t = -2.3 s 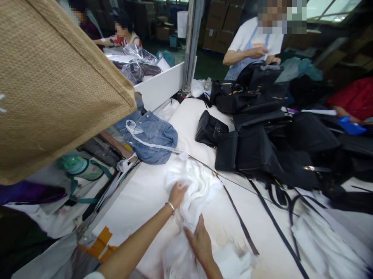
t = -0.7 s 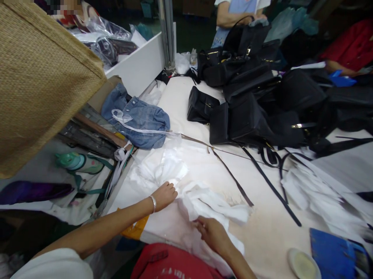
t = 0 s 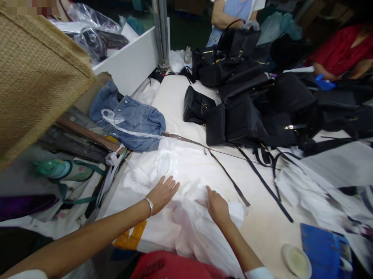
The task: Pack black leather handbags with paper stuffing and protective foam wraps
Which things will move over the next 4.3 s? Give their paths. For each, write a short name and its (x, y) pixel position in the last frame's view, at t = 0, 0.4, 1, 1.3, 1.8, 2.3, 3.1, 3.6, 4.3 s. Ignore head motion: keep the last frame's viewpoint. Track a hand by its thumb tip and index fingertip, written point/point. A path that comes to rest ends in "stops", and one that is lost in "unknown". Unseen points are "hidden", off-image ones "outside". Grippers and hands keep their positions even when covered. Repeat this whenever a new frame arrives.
bunch of white translucent wrap sleeves: (184, 198) (181, 195) (179, 185) (179, 189) (179, 190) (189, 189) (183, 177) (183, 181) (172, 176)
left hand: (173, 195)/(181, 186) (182, 202)/(188, 200) (184, 204)/(187, 203) (179, 199)/(191, 190) (176, 201)/(181, 191) (181, 197)/(179, 190) (166, 196)/(169, 190) (159, 206)/(171, 186) (166, 209)/(161, 189)
right hand: (210, 201)/(207, 188) (196, 199)/(191, 197) (184, 180)/(179, 174) (193, 186)/(193, 180) (188, 215)/(190, 195) (208, 192)/(205, 182) (210, 185)/(208, 180) (215, 190)/(205, 183) (190, 161)/(187, 160)

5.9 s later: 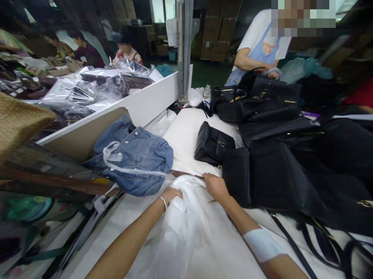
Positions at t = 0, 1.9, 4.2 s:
bunch of white translucent wrap sleeves: (186, 217) (179, 225) (152, 261)
black leather backpack with gold zipper: (288, 182) (288, 182) (294, 213)
left hand: (182, 197)/(182, 194) (192, 184)/(192, 182) outside
right hand: (207, 179)/(205, 180) (203, 186)/(199, 182) outside

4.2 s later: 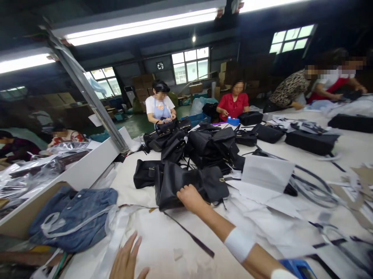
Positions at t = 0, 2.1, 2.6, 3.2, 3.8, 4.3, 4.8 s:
black leather backpack with gold zipper: (188, 186) outside outside outside outside outside outside
right hand: (181, 200)/(180, 201) outside outside/(198, 272) (169, 240)/(174, 229) (173, 187)/(171, 184) (167, 258)/(158, 250) (163, 272)/(154, 263)

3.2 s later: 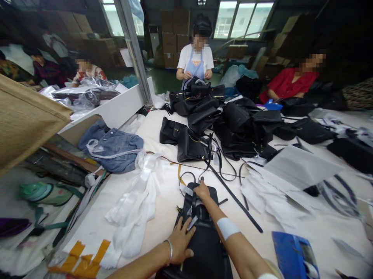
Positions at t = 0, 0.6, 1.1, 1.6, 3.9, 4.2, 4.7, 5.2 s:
black leather backpack with gold zipper: (199, 236) (196, 230) (200, 235) (201, 251) (203, 248) stops
left hand: (193, 258)/(196, 228) (193, 258)/(196, 228) (199, 254)/(200, 234) (184, 221)/(185, 215) (117, 233)/(116, 231) (117, 237)/(114, 240) (120, 239)/(119, 240) (123, 237)/(122, 238)
right hand: (194, 188)/(197, 182) (219, 149)/(216, 146) (191, 199)/(184, 192) (193, 206)/(186, 198) (191, 229)/(194, 236) (130, 243)/(134, 251) (115, 263)/(128, 251) (130, 252)/(134, 247)

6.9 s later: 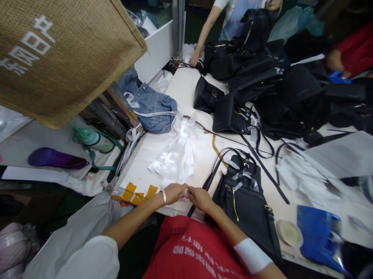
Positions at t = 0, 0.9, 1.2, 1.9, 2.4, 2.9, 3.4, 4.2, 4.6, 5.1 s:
single translucent strap sleeve: (186, 192) (187, 188) (186, 186) (186, 185) (180, 186) (181, 184) (185, 185) (190, 185) (194, 182) (194, 181)
left hand: (186, 194)/(188, 192) (188, 188)/(185, 187) (188, 181)/(186, 186) (187, 185)/(184, 185) (183, 181)/(181, 184) (183, 184)/(180, 184) (187, 185)/(185, 187) (190, 184)/(190, 185) (195, 184)/(194, 184) (201, 178)/(198, 181)
right hand: (188, 196)/(189, 195) (187, 183)/(190, 188) (186, 185)/(188, 182) (190, 183)/(191, 185) (193, 200)/(194, 199) (208, 183)/(205, 186) (202, 183)/(201, 182) (202, 186)/(202, 183) (202, 187)/(199, 177) (214, 180)/(212, 178)

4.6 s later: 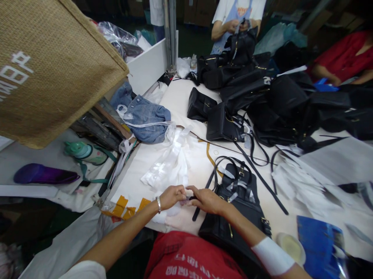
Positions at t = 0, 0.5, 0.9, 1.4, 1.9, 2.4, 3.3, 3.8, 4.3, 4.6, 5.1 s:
single translucent strap sleeve: (186, 195) (187, 194) (202, 180) (190, 172) (192, 170) stops
single translucent strap sleeve: hidden hidden hidden hidden (163, 207) (160, 207) (168, 211) (180, 207) (185, 191) (177, 198) (177, 194)
left hand: (186, 197)/(185, 198) (192, 191)/(190, 194) (216, 182)/(215, 185) (200, 173)/(200, 170) (163, 202)/(159, 194) (154, 205)/(152, 201) (163, 208)/(165, 205) (179, 206)/(179, 205) (186, 196)/(185, 193) (184, 190)/(182, 192) (181, 185)/(180, 188)
right hand: (193, 201)/(191, 190) (207, 192)/(205, 190) (224, 189)/(220, 186) (209, 176)/(209, 175) (193, 180)/(195, 179) (166, 205)/(170, 209) (170, 213)/(172, 213) (183, 208)/(184, 210) (188, 190)/(190, 199) (199, 198)/(197, 195) (205, 189)/(203, 188)

